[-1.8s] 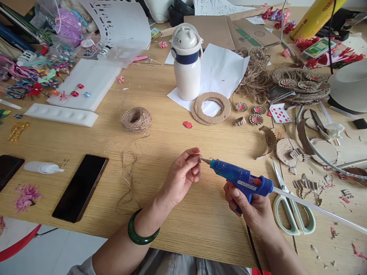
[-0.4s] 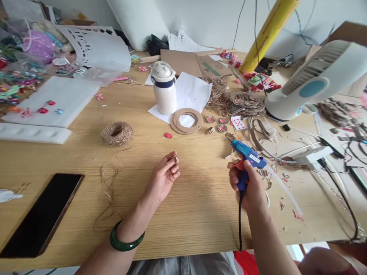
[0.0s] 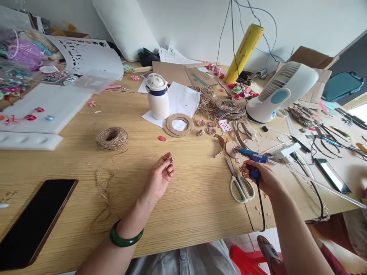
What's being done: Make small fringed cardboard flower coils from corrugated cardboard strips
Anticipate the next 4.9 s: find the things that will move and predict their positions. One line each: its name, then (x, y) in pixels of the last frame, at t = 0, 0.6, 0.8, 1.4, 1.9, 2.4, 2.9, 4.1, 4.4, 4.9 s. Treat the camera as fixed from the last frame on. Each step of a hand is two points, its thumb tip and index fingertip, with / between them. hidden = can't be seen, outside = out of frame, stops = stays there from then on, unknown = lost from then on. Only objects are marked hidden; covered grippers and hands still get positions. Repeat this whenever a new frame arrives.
blue hot glue gun: (253, 160) (248, 155) (246, 157) (243, 153) stops
small fringed cardboard strip: (171, 160) (171, 160) (172, 160) (171, 163) (173, 160) (175, 157) (178, 158) (179, 161) stops
left hand: (173, 160)/(172, 155) (173, 161)/(171, 155) (173, 160)/(171, 155) (170, 160)/(172, 155) (172, 159)/(173, 154) (173, 159)/(172, 155) (176, 159)/(177, 157) (176, 159)/(177, 161) (175, 159)/(178, 161) (174, 158)/(175, 158)
right hand: (247, 161)/(248, 163) (245, 158)/(249, 161) (251, 159)/(253, 159) (199, 164)/(196, 154) (243, 163)/(242, 159) (173, 165)/(175, 163) (178, 165)/(178, 165) (186, 157)/(184, 156) (185, 157)/(185, 155) (183, 159)/(182, 159)

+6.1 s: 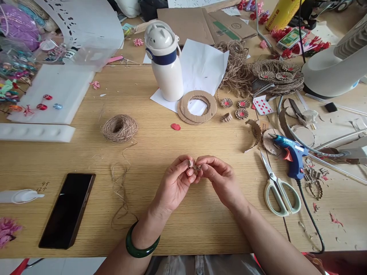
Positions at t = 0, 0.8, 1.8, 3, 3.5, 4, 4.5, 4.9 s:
left hand: (190, 161)/(191, 161) (195, 164)/(196, 164) (196, 165)/(199, 166) (197, 166)/(197, 164) (196, 164)/(196, 162) stops
right hand: (203, 165)/(198, 164) (204, 166)/(200, 165) (202, 170)/(202, 157) (201, 170)/(200, 154) (204, 168)/(202, 155) (198, 167)/(197, 167) (203, 161)/(199, 169) (206, 158)/(200, 157)

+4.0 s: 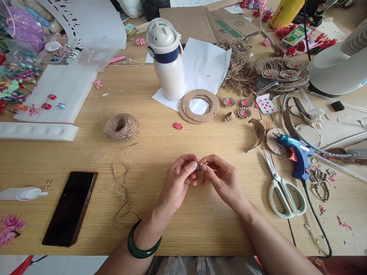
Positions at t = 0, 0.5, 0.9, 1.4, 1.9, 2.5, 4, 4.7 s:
right hand: (200, 166)/(199, 166) (205, 160)/(201, 168) (209, 157)/(202, 156) (215, 157)/(210, 156) (198, 169)/(199, 164) (198, 170)/(199, 165) (198, 169)/(199, 165) (201, 166)/(202, 165)

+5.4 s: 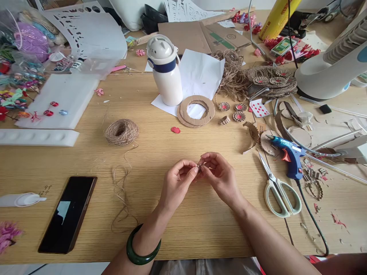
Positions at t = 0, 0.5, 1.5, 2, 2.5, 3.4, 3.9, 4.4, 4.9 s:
left hand: (198, 167)/(197, 169) (199, 167)/(197, 168) (192, 163)/(193, 165) (195, 163)/(193, 166) (195, 164)/(196, 167) (193, 164)/(193, 165) (195, 164)/(194, 165) (197, 167)/(189, 157) (200, 169)/(196, 160)
right hand: (200, 166)/(203, 159) (200, 166)/(202, 157) (201, 166)/(201, 163) stops

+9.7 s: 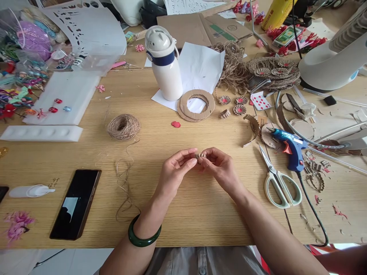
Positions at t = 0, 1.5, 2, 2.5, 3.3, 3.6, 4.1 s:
small fringed cardboard strip: (201, 157) (199, 160) (199, 160) (198, 163) stops
left hand: (197, 159)/(196, 150) (194, 158)/(196, 150) (190, 157)/(192, 148) (195, 159)/(200, 152) (197, 163)/(203, 155) (198, 163)/(205, 156) (198, 165)/(207, 155)
right hand: (198, 159)/(201, 159) (202, 154)/(202, 158) (206, 155)/(205, 158) (201, 157)/(202, 164) (198, 161)/(203, 168) (198, 162)/(203, 168) (198, 160)/(200, 166)

